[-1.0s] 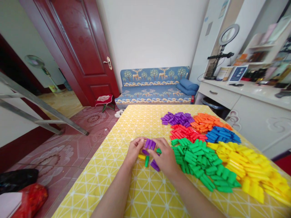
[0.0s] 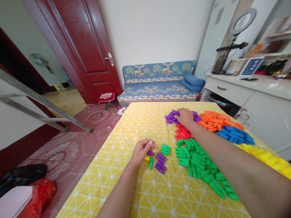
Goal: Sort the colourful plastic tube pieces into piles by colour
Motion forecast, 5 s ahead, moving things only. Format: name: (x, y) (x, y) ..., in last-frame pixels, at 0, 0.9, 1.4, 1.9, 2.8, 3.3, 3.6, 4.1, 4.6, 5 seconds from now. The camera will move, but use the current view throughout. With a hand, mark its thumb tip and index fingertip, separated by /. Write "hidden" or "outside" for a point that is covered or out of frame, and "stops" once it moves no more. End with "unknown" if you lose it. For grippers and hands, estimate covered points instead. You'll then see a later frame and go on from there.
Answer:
green triple tube piece: (166, 150) (160, 165) (166, 168) hidden hidden hidden hidden hidden hidden hidden
green single tube piece: (151, 162) (151, 162) (151, 162) (151, 162) (151, 162) (151, 169) (151, 169) hidden hidden hidden
purple double tube piece: (160, 167) (160, 167) (160, 167) (160, 167) (160, 167) (160, 167) (160, 167) (160, 167) (160, 167) (157, 183)
purple double tube piece: (161, 158) (161, 158) (161, 158) (161, 158) (161, 158) (161, 158) (161, 158) (161, 158) (161, 158) (162, 173)
right hand: (175, 115)/(177, 112) (163, 164)/(154, 159) (160, 165)/(157, 159) (217, 145)/(209, 142) (180, 158)/(176, 153) (151, 173)/(145, 163) (151, 172)/(148, 168) (186, 146)/(184, 144) (184, 147)/(181, 146) (160, 185)/(156, 171)

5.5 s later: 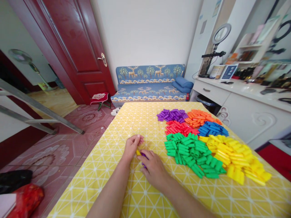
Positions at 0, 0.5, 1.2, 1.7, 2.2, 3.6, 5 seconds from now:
purple single tube piece: (143, 155) (144, 160) (179, 143) (178, 144) (178, 144) (154, 153) hidden
right hand: (141, 168)/(136, 159) (145, 164)/(140, 153) (176, 141)/(176, 139) (143, 165)/(137, 165) (147, 163)/(146, 159) (154, 157)/(151, 152) (168, 114)/(167, 112)

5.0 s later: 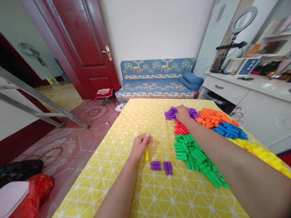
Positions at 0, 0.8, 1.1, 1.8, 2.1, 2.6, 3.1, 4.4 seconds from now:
yellow single tube piece: (147, 156) (142, 167) (180, 144) hidden hidden hidden hidden hidden
purple double tube piece: (156, 165) (156, 165) (156, 165) (156, 165) (156, 165) (154, 173) (157, 148) (164, 115)
right hand: (178, 112)/(177, 110) (143, 175)/(140, 175) (186, 155)/(181, 151) (249, 158)/(246, 151) (195, 171)/(187, 163) (156, 178)/(153, 170) (156, 147)/(156, 148) (158, 127)/(157, 121)

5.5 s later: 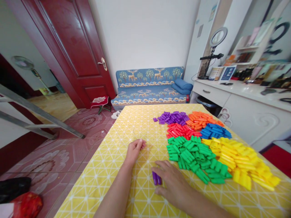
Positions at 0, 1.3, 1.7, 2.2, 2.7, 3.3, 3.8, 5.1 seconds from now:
purple double tube piece: (157, 177) (159, 123) hidden hidden hidden hidden hidden hidden
pile of yellow tube pieces: (241, 160) (241, 160) (241, 160) (241, 160) (241, 160) (241, 160) (241, 160) (231, 162)
right hand: (156, 189)/(152, 175) (151, 136)/(154, 129) (143, 168)/(142, 153) (141, 175)/(139, 161) (142, 176)/(140, 162) (142, 176)/(140, 162) (142, 176)/(140, 162) (241, 149)/(229, 142)

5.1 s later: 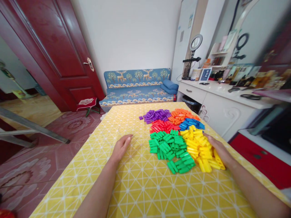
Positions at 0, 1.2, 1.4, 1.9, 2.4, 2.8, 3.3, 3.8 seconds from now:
pile of yellow tube pieces: (201, 148) (141, 145) (144, 145) (137, 140) (137, 141) (136, 145) (136, 143) (137, 147)
pile of green tube pieces: (170, 149) (138, 162) (144, 163) (139, 169) (140, 172) (140, 172) (140, 172) (141, 174)
left hand: (131, 137)/(133, 136) (128, 138)/(130, 133) (132, 141)/(132, 134) (138, 146)/(133, 130) (140, 146)/(139, 132) (139, 143)/(137, 133) (134, 138)/(130, 129) (136, 142)/(133, 132)
right hand: (208, 137)/(201, 133) (138, 177)/(140, 150) (152, 176)/(155, 149) (139, 144)/(142, 131) (138, 144)/(140, 131) (143, 138)/(144, 134) (144, 137)/(146, 129) (139, 141)/(143, 130)

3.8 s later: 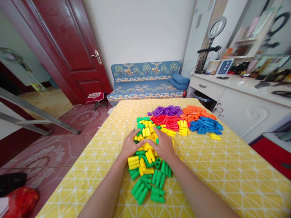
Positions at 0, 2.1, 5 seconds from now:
pile of yellow tube pieces: (145, 145) (150, 146) (142, 161)
pile of green tube pieces: (150, 174) (154, 181) (154, 181)
pile of blue tube pieces: (206, 126) hidden (171, 151)
left hand: (145, 140)/(141, 129) (139, 134)/(138, 129) (136, 132)/(137, 131)

